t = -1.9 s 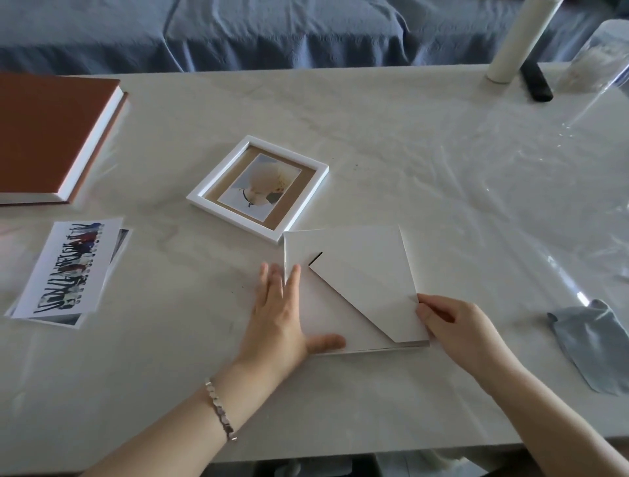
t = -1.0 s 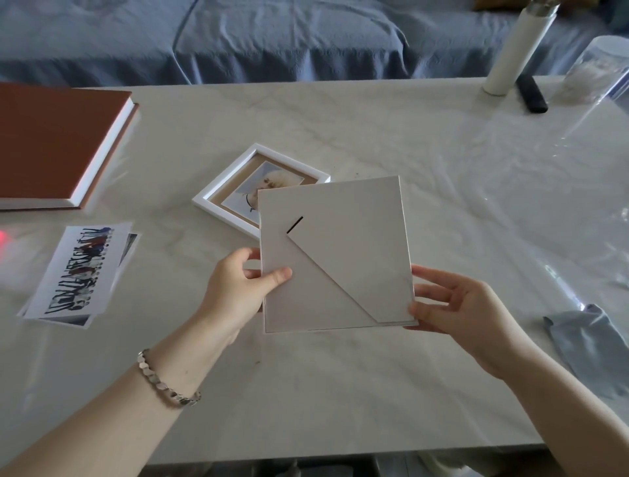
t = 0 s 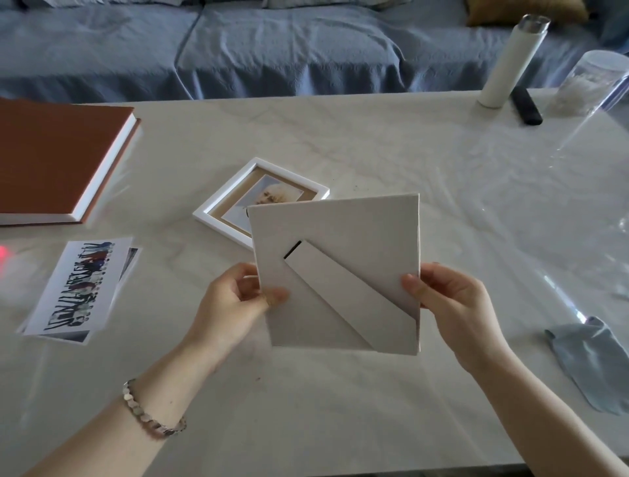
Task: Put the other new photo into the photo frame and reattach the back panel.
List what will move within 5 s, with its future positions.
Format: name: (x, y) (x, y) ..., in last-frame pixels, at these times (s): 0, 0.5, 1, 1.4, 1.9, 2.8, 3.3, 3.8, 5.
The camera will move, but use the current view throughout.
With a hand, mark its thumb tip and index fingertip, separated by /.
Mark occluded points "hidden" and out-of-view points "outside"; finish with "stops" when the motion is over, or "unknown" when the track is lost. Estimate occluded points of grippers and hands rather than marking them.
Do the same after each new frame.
white frame with three-panel photo: (339, 275) (335, 269) (337, 270) (336, 269) (345, 273) (335, 311) (342, 292) (415, 214) (376, 295)
left hand: (290, 288)/(275, 271) (406, 197)/(396, 184) (388, 217)/(406, 184) (388, 219)/(394, 160) (363, 225)/(353, 212) (285, 261)/(287, 251) (288, 231)/(279, 245) (323, 174)/(321, 180) (328, 266)/(315, 265)
right hand: (395, 274)/(391, 275) (400, 275)/(386, 275) (404, 278)/(391, 279) (402, 242)/(391, 238) (422, 252)/(412, 243) (381, 304)/(393, 266) (349, 288)/(368, 254) (448, 218)/(456, 258) (530, 301)/(529, 283)

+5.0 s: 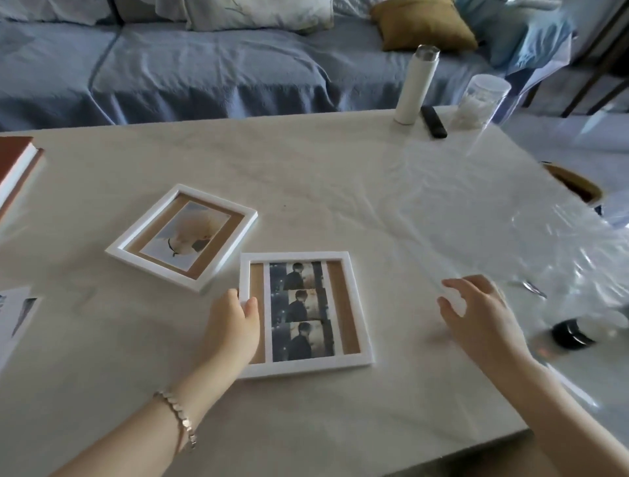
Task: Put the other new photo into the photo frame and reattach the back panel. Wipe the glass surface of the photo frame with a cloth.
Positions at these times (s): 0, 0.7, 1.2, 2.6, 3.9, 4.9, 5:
gray-blue cleaning cloth: hidden (341, 331) (270, 318) (304, 266) (297, 284) (334, 275) (332, 273)
left hand: (252, 291)/(241, 290) (321, 299)/(329, 276) (250, 278)/(258, 289) (259, 290)/(264, 264) (266, 300)/(275, 270) stops
right hand: (437, 298)/(436, 281) (314, 299)/(320, 273) (281, 305)/(292, 321) (308, 281)/(301, 272) (303, 305)/(285, 297) (348, 312)/(333, 297) (343, 299)/(331, 287)

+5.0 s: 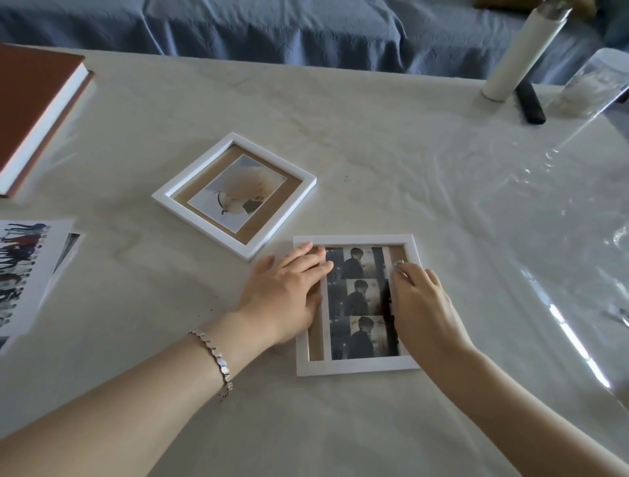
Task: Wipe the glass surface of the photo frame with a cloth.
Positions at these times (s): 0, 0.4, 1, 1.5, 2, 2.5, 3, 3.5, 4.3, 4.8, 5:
gray-blue cleaning cloth: (399, 266) (389, 291) (321, 256) (320, 279) (365, 275) (386, 282) (348, 310) (327, 322) (375, 332) (388, 308) (389, 279)
left hand: (324, 284)/(337, 251) (326, 286)/(331, 253) (325, 292)/(320, 242) (316, 289)/(320, 244) (314, 295)/(342, 258) (316, 297)/(340, 259) (320, 294)/(339, 260) (315, 290)/(340, 259) stops
right hand: (410, 299)/(395, 281) (404, 327)/(384, 303) (336, 280)/(315, 263) (341, 288)/(315, 280) (380, 294)/(354, 284) (398, 302)/(376, 291) (366, 333)/(340, 320) (352, 327)/(321, 337) (401, 339)/(374, 354) (410, 318)/(382, 331) (411, 288)/(383, 291)

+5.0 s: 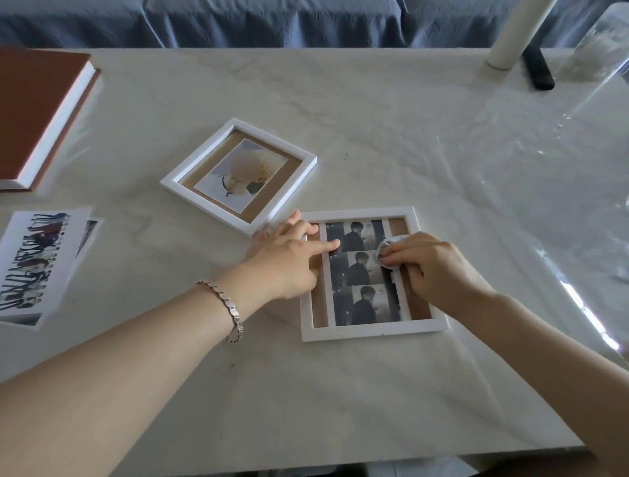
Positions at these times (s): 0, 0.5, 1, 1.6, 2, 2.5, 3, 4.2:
gray-blue cleaning cloth: (388, 250) (421, 299) (386, 324) (415, 330) (369, 318) (421, 319) (341, 299) (408, 291)
left hand: (313, 265)/(342, 233) (318, 262)/(339, 233) (354, 296)/(361, 291) (379, 330)/(394, 324) (337, 290)/(352, 260) stops
right hand: (410, 257)/(383, 262) (429, 286)/(408, 274) (392, 307)/(378, 300) (414, 316)/(412, 311) (369, 350)/(362, 316) (437, 341)/(421, 324) (361, 319)/(332, 309) (427, 294)/(406, 280)

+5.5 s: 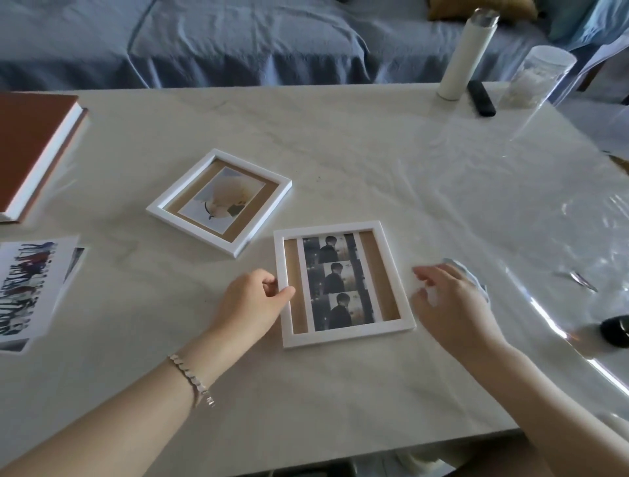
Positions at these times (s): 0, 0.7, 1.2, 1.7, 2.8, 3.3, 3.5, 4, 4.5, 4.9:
white frame with three-panel photo: (340, 281) (353, 221) stops
white frame with blond portrait: (220, 201) (218, 200) (222, 262) (250, 307) (240, 310) (236, 308) stops
gray-blue cleaning cloth: (468, 276) (460, 285) (460, 285) (460, 285) (282, 268) (241, 295) (250, 264) (215, 286) (208, 276) (207, 286)
left hand: (292, 282)/(278, 283) (202, 238)/(212, 222) (254, 315)/(253, 313) (200, 290)/(179, 264) (248, 346)/(209, 264) (246, 353)/(220, 271) (246, 351)/(218, 269) (245, 351)/(217, 269) (246, 349)/(212, 269) (246, 348)/(216, 275)
right hand: (421, 291)/(417, 268) (347, 274)/(352, 261) (292, 268)/(300, 251) (314, 302)/(317, 277) (279, 270)/(278, 249) (261, 302)/(263, 307) (264, 259)/(262, 256) (240, 290)/(240, 289) (224, 271)/(219, 269) (220, 280)/(215, 281)

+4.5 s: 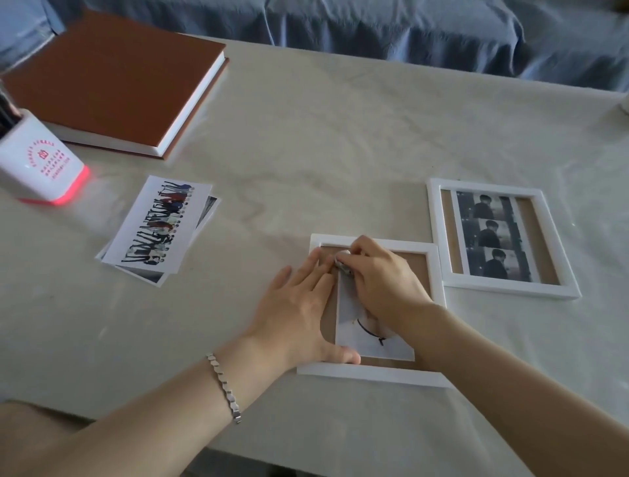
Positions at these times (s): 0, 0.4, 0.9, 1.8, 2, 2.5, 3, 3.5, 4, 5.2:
white frame with blond portrait: (375, 308) (377, 307) (377, 308) (384, 309) (383, 310) (390, 310) (390, 310) (390, 310) (374, 307) (376, 306)
gray-blue cleaning cloth: (343, 264) (344, 274) (401, 263) (418, 283) (418, 284) (466, 321) (431, 351) (429, 339) (411, 263) (345, 325)
left hand: (364, 350)/(337, 254) (363, 349)/(338, 260) (365, 349)/(337, 260) (365, 350)/(336, 263) (365, 349)/(336, 263) (378, 335)/(344, 269) (403, 323)/(405, 333) (392, 308)/(426, 336) (345, 343)/(356, 254) (344, 347)/(358, 257)
right hand: (349, 260)/(340, 255) (347, 269)/(336, 266) (405, 251)/(406, 267) (423, 269)/(424, 283) (424, 267)/(424, 282) (459, 299)/(434, 298) (423, 332)/(422, 330) (396, 346)/(411, 322) (402, 259)/(399, 243) (366, 325)/(342, 322)

